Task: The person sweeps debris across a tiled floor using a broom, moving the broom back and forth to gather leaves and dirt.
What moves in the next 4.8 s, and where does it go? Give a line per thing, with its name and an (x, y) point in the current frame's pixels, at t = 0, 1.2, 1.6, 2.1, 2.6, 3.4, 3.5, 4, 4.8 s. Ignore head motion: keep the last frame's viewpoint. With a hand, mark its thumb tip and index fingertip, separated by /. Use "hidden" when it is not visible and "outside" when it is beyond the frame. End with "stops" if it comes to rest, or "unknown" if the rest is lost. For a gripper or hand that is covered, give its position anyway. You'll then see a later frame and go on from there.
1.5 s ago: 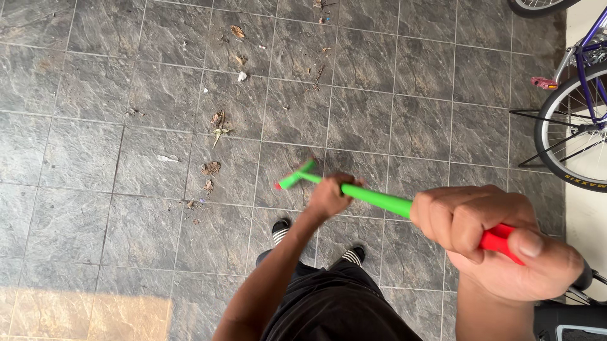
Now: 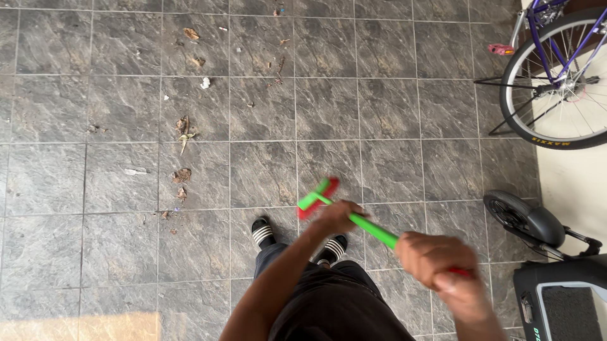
green broom with red bristles: (362, 223) (415, 237) (344, 200) (315, 143) (369, 204) (344, 170) (375, 179) (389, 195) (402, 187)
crumpled white paper scrap: (205, 83) (205, 83) (205, 83) (205, 83) (205, 83) (200, 16) outside stops
left hand: (362, 223)/(367, 220) (415, 242)/(402, 246) (346, 196)/(338, 197) (319, 141)/(312, 139) (374, 197)/(368, 207) (346, 165)/(345, 164) (377, 175)/(372, 179) (389, 197)/(390, 193) (405, 183)/(398, 194)
right hand: (435, 276)/(435, 286) (510, 285)/(522, 296) (416, 269)/(428, 275) (396, 186)/(397, 207) (489, 215)/(488, 237) (471, 221)/(479, 241) (544, 226)/(553, 248) (474, 245)/(482, 258) (589, 227)/(587, 253)

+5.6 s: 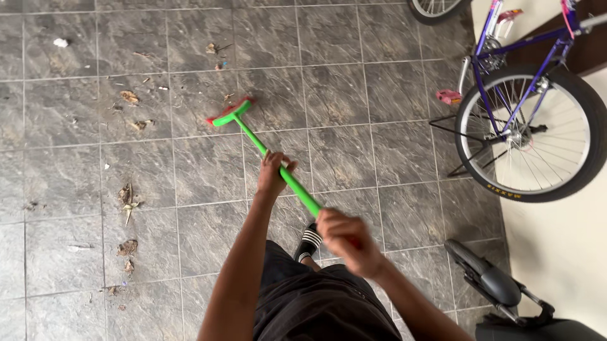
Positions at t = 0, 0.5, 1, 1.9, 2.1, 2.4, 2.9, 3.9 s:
green broom with red bristles: (288, 178) (409, 235) (346, 218) (374, 233) (369, 231) (341, 224) (280, 206) (345, 235)
left hand: (296, 162)/(287, 164) (409, 244)/(410, 245) (349, 217)/(347, 215) (388, 243)/(372, 249) (380, 241)/(364, 248) (346, 231)/(334, 237) (281, 205)/(265, 213) (341, 241)/(341, 243)
right hand: (325, 242)/(338, 252) (499, 262)/(514, 289) (441, 280)/(440, 290) (385, 271)/(394, 280) (398, 276)/(408, 284) (435, 268)/(435, 277) (364, 229)/(367, 244) (450, 278)/(443, 292)

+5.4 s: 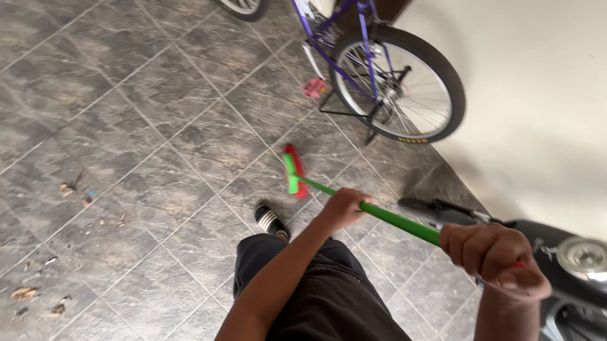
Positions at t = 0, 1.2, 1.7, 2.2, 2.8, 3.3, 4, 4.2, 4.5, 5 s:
green broom with red bristles: (371, 209) (374, 215) (347, 200) (388, 179) (524, 170) (423, 143) (565, 99) outside (534, 110) (435, 126)
left hand: (368, 209)/(369, 206) (403, 220)/(384, 230) (350, 195)/(346, 196) (385, 172)/(382, 176) (514, 175)/(515, 173) (407, 145)/(406, 143) (539, 120)/(517, 132) (595, 124)/(566, 136) (536, 129)/(514, 140) (434, 144)/(417, 146)
right hand: (510, 276)/(504, 276) (363, 259)/(380, 269) (462, 237)/(461, 251) (566, 208)/(565, 236) outside (580, 146)/(564, 170) outside outside outside outside/(593, 159)

